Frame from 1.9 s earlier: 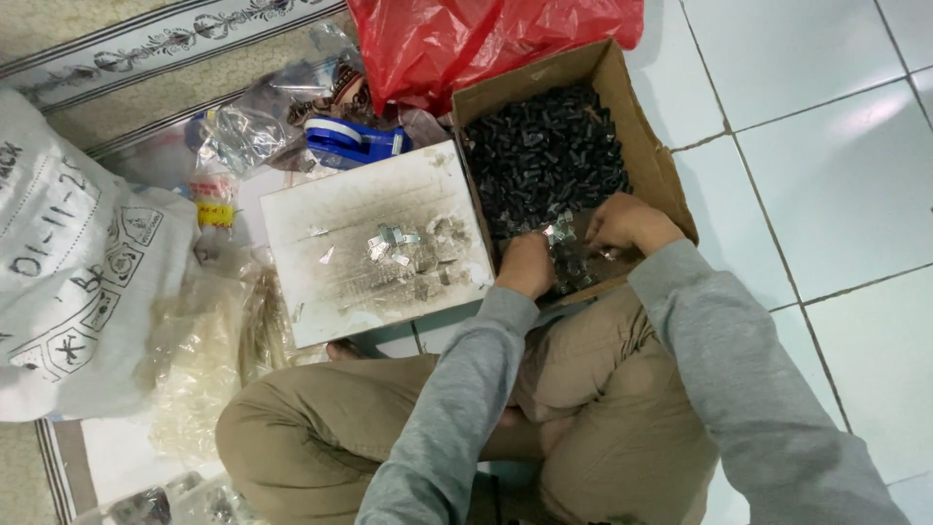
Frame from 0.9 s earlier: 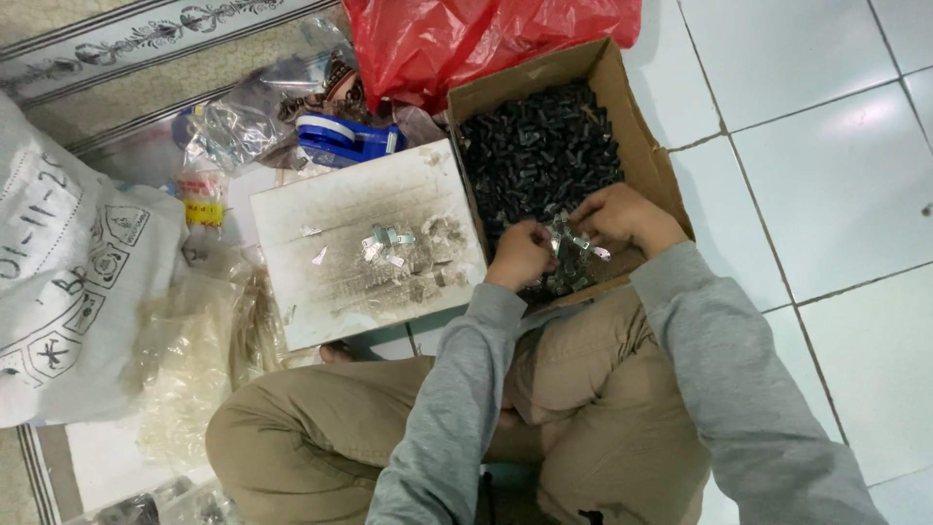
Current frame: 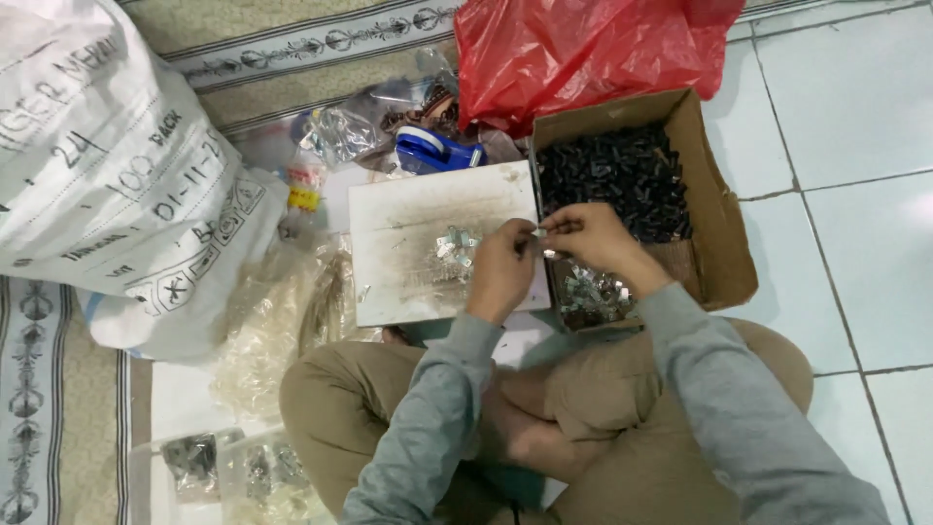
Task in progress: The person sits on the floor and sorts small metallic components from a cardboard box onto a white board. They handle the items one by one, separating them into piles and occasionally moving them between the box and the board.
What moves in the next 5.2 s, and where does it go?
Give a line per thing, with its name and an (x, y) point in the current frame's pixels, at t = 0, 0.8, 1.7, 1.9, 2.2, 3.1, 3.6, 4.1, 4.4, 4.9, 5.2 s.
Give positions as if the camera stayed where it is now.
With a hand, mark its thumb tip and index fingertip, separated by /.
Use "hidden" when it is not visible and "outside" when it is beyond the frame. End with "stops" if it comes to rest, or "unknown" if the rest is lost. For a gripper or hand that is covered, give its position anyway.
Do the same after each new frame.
left hand: (531, 244)/(537, 228) (564, 283)/(577, 270) (594, 284)/(597, 279) (605, 273)/(606, 267) (606, 277)/(605, 267) (600, 272)/(601, 270) (595, 273)/(600, 272) (598, 273)/(601, 271) (602, 271)/(608, 272) (603, 266)/(608, 268) (597, 260)/(605, 264)
right hand: (543, 244)/(544, 225) (628, 275)/(625, 262) (620, 300)/(616, 287) (613, 286)/(612, 272) (617, 287)/(614, 274) (614, 282)/(607, 267) (618, 289)/(615, 275) (618, 275)/(618, 268) (620, 277)/(613, 271) (613, 282)/(611, 272) (617, 290)/(615, 272)

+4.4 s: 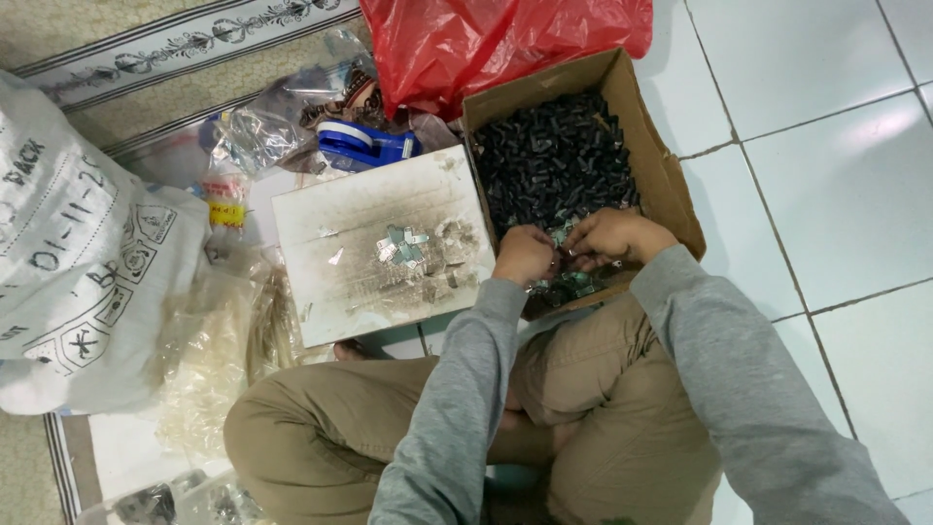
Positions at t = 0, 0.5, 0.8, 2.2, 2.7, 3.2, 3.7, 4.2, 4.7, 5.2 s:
bunch of small metal pieces: (560, 251) (557, 251) (556, 250) (554, 242) (553, 240) (552, 237) (558, 234) (559, 228) (439, 235) hidden
left hand: (551, 250)/(557, 250) (553, 244)/(558, 245) (546, 238)/(555, 240) (545, 245)/(548, 238) (546, 250)/(545, 249) (553, 240)/(554, 238) (565, 242)/(561, 237) (553, 232)/(556, 225) (440, 239)/(442, 229) (370, 247)/(361, 224)
right hand: (570, 253)/(564, 247) (564, 260)/(562, 248) (568, 267)/(565, 247) (559, 243)/(562, 244) (560, 242)/(570, 242) (560, 234)/(556, 233) (564, 230)/(564, 220) (564, 227)/(559, 214) (440, 232)/(440, 220) (467, 220)/(447, 207)

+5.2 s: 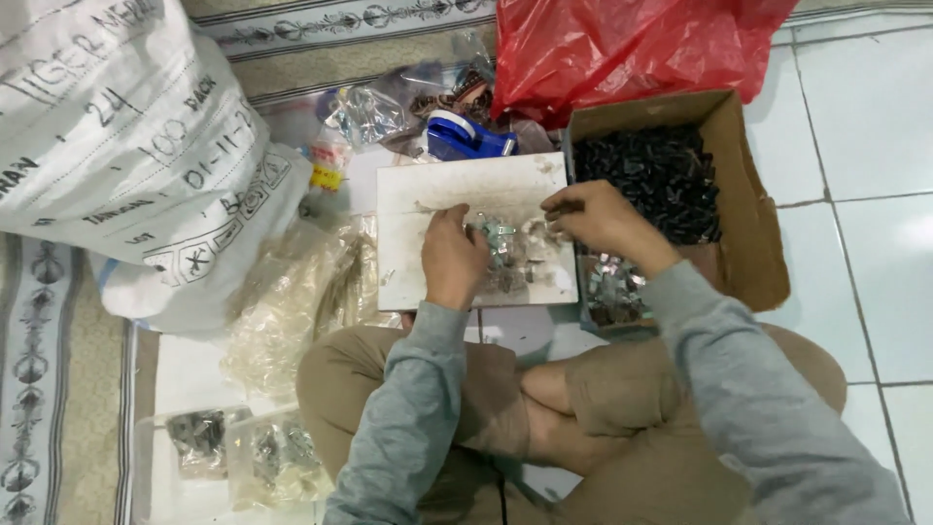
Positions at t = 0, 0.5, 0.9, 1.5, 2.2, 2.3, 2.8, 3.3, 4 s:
left hand: (470, 230)/(464, 209) (604, 292)/(606, 292) (605, 260)/(607, 251) (608, 264)/(613, 265) (633, 261)/(638, 261) (640, 268)/(647, 268) (632, 269)/(639, 260) (637, 271)/(640, 264) (633, 270)/(637, 254)
right hand: (563, 224)/(544, 209) (661, 294)/(671, 299) (651, 270)/(657, 257) (640, 277)/(626, 252) (652, 282)/(646, 272) (652, 278)/(646, 271) (660, 274)/(647, 260) (659, 272)/(650, 266) (649, 268)/(649, 260)

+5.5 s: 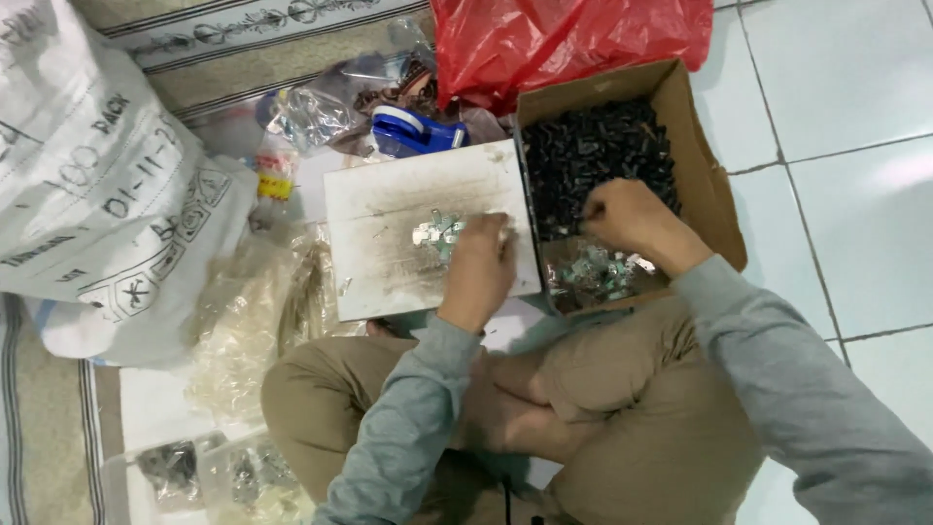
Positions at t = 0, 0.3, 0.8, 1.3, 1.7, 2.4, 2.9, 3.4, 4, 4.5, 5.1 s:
bunch of small metal pieces: hidden hidden hidden (600, 258) (604, 260) (603, 257) (604, 255) (605, 248) (503, 235) (450, 235) hidden
left hand: (508, 238)/(506, 216) (587, 274)/(579, 274) (572, 278)/(575, 286) (591, 275)/(587, 275) (600, 270)/(602, 256) (592, 259)/(602, 244) (590, 250)/(601, 241) (594, 238)/(601, 235) (490, 234)/(499, 223) (425, 240)/(435, 214) (502, 267)/(452, 204)
right hand: (590, 222)/(587, 217) (631, 274)/(635, 282) (616, 279)/(617, 285) (614, 275)/(617, 267) (618, 282)/(615, 268) (610, 261)/(610, 252) (614, 254)/(615, 249) (616, 249)/(615, 247) (509, 234)/(506, 226) (474, 224)/(458, 219) (591, 198)/(583, 188)

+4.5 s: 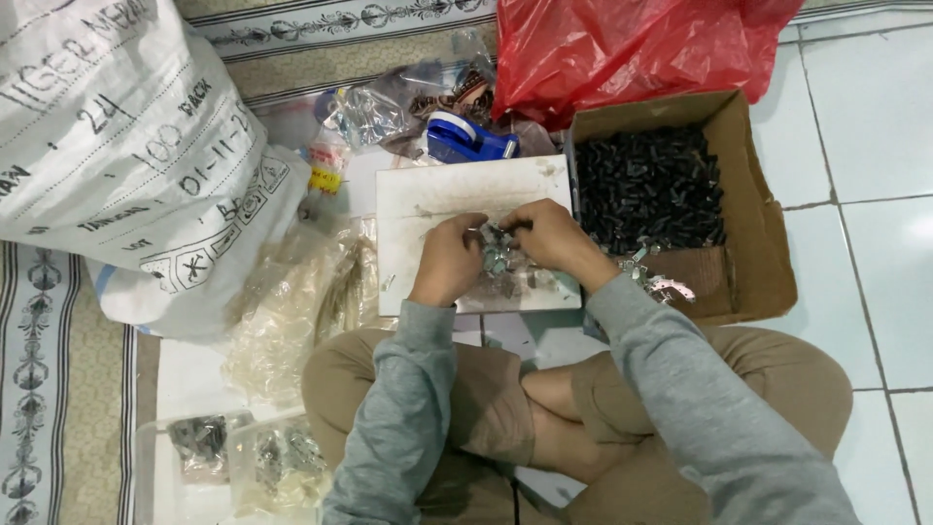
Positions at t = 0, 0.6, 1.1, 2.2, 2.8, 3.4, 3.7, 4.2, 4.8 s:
left hand: (472, 240)/(483, 216) (546, 274)/(501, 208) (615, 282)/(615, 276) (614, 285)/(616, 285) (640, 284)/(642, 278) (633, 274)/(635, 273) (633, 268)/(634, 271) (632, 266)/(635, 262) (638, 266)/(641, 268)
right hand: (521, 229)/(504, 223) (641, 214)/(632, 204) (654, 265)/(646, 249) (646, 286)/(633, 277) (648, 286)/(645, 277) (645, 280)/(642, 269) (654, 277)/(650, 267) stops

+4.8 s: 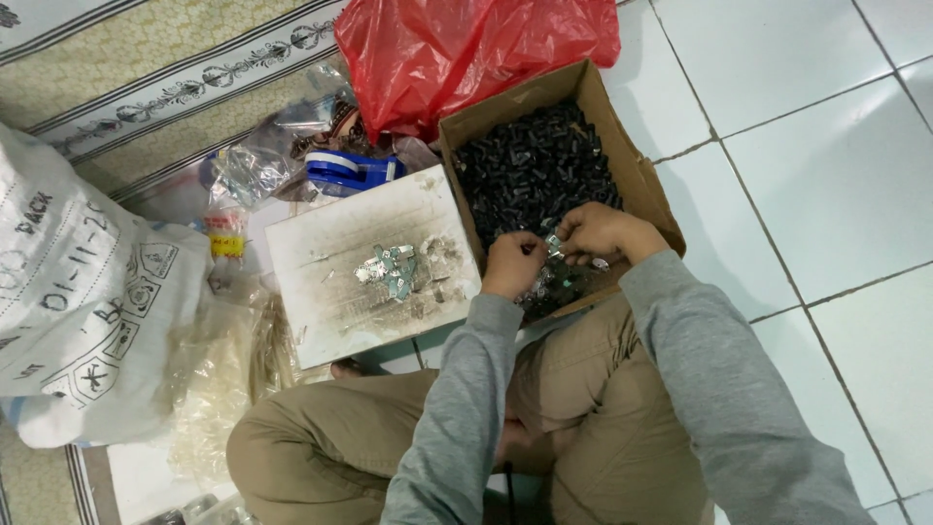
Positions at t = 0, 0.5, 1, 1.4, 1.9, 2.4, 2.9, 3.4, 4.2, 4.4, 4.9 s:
bunch of small metal pieces: (553, 245) (553, 231) (415, 254) (385, 260) hidden hidden hidden hidden hidden hidden hidden
left hand: (541, 246)/(547, 246) (536, 250)/(538, 226) (395, 266)/(390, 246) (363, 266)/(361, 252) (416, 316)/(354, 261) (401, 287)/(364, 257) (485, 271)/(484, 260) (537, 276)/(540, 283) (531, 250)/(535, 247) (535, 258)/(539, 263) (546, 265)/(550, 260)
right hand: (560, 251)/(560, 243) (564, 237)/(568, 227) (439, 263)/(439, 250) (405, 263)/(402, 256) (427, 279)/(417, 234) (477, 247)/(465, 220) (586, 263)/(586, 239) (578, 250)/(579, 257) (560, 230)/(558, 239) (568, 235)/(567, 244) (556, 256)/(566, 253)

